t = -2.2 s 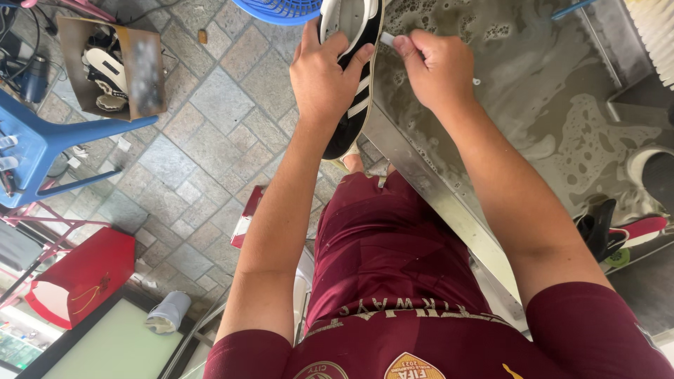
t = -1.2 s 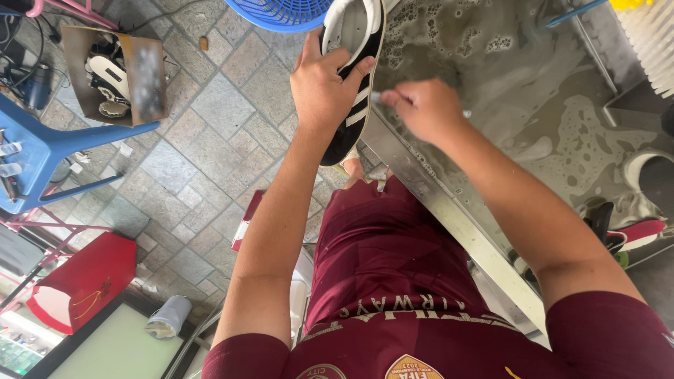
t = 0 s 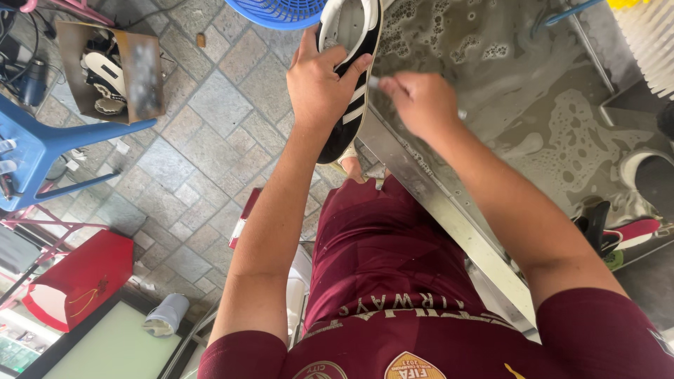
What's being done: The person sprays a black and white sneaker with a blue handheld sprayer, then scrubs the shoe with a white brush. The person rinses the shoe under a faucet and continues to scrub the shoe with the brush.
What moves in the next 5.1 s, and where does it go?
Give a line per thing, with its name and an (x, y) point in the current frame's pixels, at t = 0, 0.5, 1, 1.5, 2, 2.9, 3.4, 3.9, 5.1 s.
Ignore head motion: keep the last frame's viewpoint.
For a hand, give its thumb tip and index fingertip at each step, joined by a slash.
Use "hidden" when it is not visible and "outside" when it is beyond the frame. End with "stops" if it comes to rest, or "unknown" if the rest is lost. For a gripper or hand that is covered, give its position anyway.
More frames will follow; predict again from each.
black and white sneaker: (345, 72) (342, 72) (340, 70) (339, 69) (337, 66) (330, 64) stops
small white brush: (414, 97) (387, 136) (383, 140) (384, 93) (385, 91) (385, 96) (393, 109) (385, 88) (383, 76)
left hand: (369, 61)/(346, 62) (371, 60)/(344, 60) (367, 60)/(348, 57) (361, 50)/(344, 58) (357, 45)/(341, 54) (350, 43)/(337, 51) (350, 43)/(336, 47) (349, 42)/(335, 50) (367, 67)/(335, 48)
right hand: (380, 82)/(397, 97) (380, 112)/(381, 115) (377, 122)/(378, 125) (374, 76)/(379, 85) (376, 74)/(382, 84) (374, 81)/(383, 90) (378, 88)/(387, 98) (372, 70)/(382, 80) (368, 57)/(375, 66)

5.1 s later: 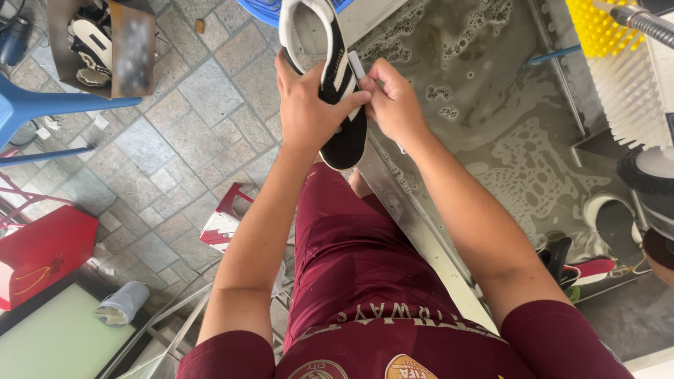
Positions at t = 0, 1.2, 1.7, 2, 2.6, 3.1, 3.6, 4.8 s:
black and white sneaker: (325, 80) (307, 79) (304, 78) (302, 73) (295, 77) (296, 79) (301, 85) (298, 90)
small white brush: (375, 100) (368, 112) (374, 116) (387, 155) (394, 142) (394, 150) (397, 155) (388, 136)
left hand: (361, 91)/(333, 68) (329, 78)/(315, 68) (326, 76)/(313, 69) (325, 73)/(312, 68) (319, 69)/(282, 61) (324, 148)/(354, 79) (358, 159)/(358, 100) (341, 124)/(351, 100)
right hand: (363, 80)/(369, 90) (358, 98)/(363, 107) (362, 102)/(367, 112) (376, 141)/(378, 148) (381, 124)/(385, 132) (385, 139)/(380, 134) (387, 144)/(380, 137) (383, 123)/(384, 128)

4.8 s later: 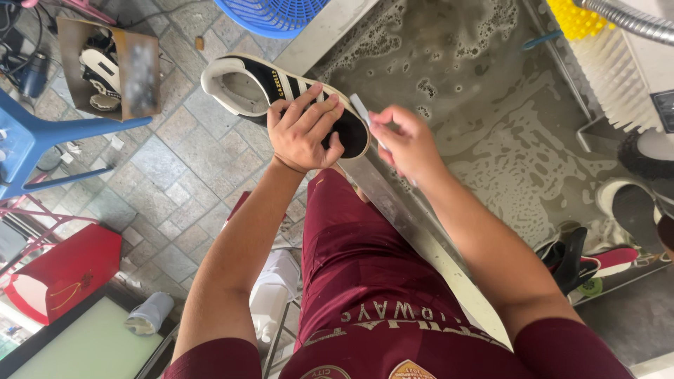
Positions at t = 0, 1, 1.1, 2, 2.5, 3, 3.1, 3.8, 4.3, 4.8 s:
black and white sneaker: (289, 103) (288, 103) (287, 101) (285, 101) (303, 108) (311, 106) (312, 102) (322, 113) (323, 112) (326, 118)
small white brush: (381, 138) (389, 153) (394, 165) (390, 164) (390, 108) (360, 124) (358, 124) (360, 88) (359, 78) (382, 99)
left hand: (333, 131)/(340, 107) (327, 122)/(336, 104) (328, 122)/(335, 101) (328, 112)/(330, 90) (332, 136)/(322, 81) (340, 102)/(271, 57) (340, 97)/(270, 58) (343, 101)/(274, 71) (347, 104)/(280, 67) (351, 122)/(297, 58)
right hand: (375, 126)/(377, 131) (382, 139)/(378, 140) (386, 149)/(383, 151) (386, 147)/(383, 150) (387, 93)/(382, 90) (355, 115)/(355, 103) (353, 116)/(354, 102) (354, 80)/(353, 79) (353, 65)/(354, 67) (377, 87)/(376, 85)

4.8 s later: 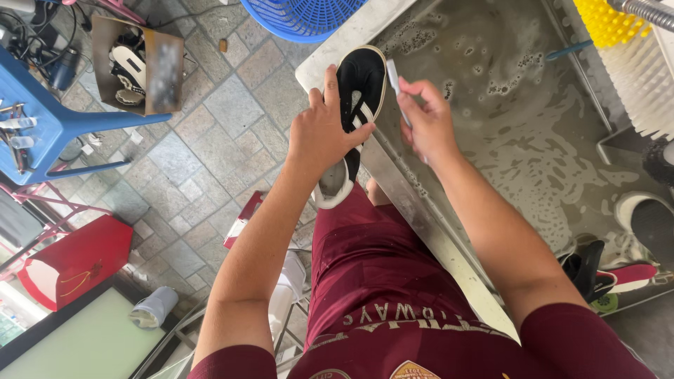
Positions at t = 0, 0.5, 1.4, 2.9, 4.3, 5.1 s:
black and white sneaker: (350, 124) (351, 125) (327, 116) (341, 129) (350, 144) (349, 145)
small white brush: (405, 108) (410, 91) (384, 163) (408, 179) (410, 199) (403, 174)
left hand: (374, 129)/(325, 65) (374, 127)/(327, 66) (345, 117)/(290, 82) (352, 133)/(319, 99) (346, 177)/(373, 157) (353, 171)/(372, 161)
right hand: (402, 96)/(400, 94) (405, 78)/(404, 80) (374, 150)/(371, 150) (397, 171)/(396, 170) (403, 194)/(399, 190) (393, 164)/(391, 164)

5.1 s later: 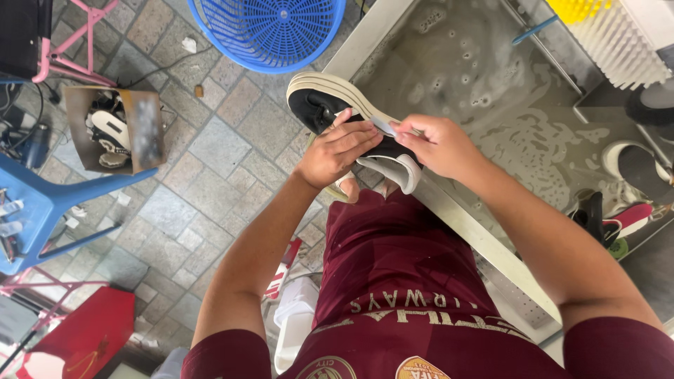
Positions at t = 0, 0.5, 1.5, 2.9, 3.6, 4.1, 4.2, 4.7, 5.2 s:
small white brush: (413, 144) (413, 142) (445, 151) (427, 139) (398, 131) (449, 141) (461, 145) (416, 131) (500, 162)
left hand: (363, 153)/(381, 136) (361, 151)/(378, 137) (364, 148)/(377, 137) (360, 146)/(372, 137) (358, 147)/(370, 137) (358, 142)/(371, 133) (358, 141)/(370, 133) (356, 144)/(367, 133) (362, 143)/(372, 128)
right hand: (401, 137)/(399, 138) (403, 136)/(399, 138) (447, 156)/(431, 137) (419, 137)/(415, 134) (396, 131)/(396, 129) (443, 144)/(441, 145) (455, 146)/(453, 148) (413, 134)/(407, 130) (492, 175)/(496, 168)

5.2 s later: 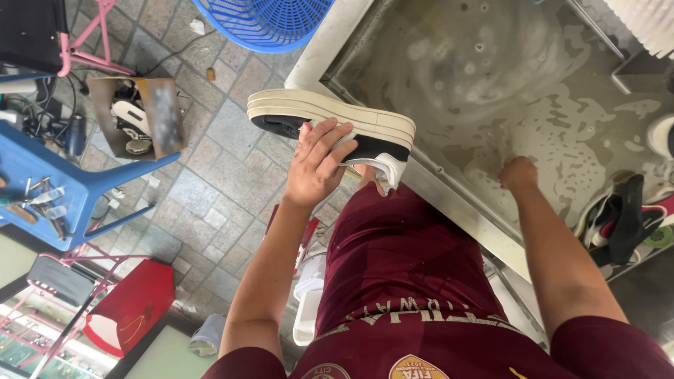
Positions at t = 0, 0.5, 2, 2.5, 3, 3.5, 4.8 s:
black and white sneaker: (333, 128) (330, 116) (307, 109) (307, 113) (322, 99) (323, 112) (324, 112)
small white brush: (509, 156) (445, 135) (402, 152) (397, 146) (504, 152) (428, 132) (411, 134)
left hand: (349, 155)/(356, 142) (380, 158)/(385, 120) (390, 154)/(367, 140) (387, 159)/(368, 145) (366, 155)/(379, 119) (333, 142)/(356, 116) (338, 136)/(353, 121)
right hand: (500, 170)/(505, 163) (443, 127)/(440, 128) (395, 142)/(395, 146) (393, 136)/(393, 134) (487, 158)/(489, 150) (423, 128)/(418, 120) (395, 129)/(396, 133)

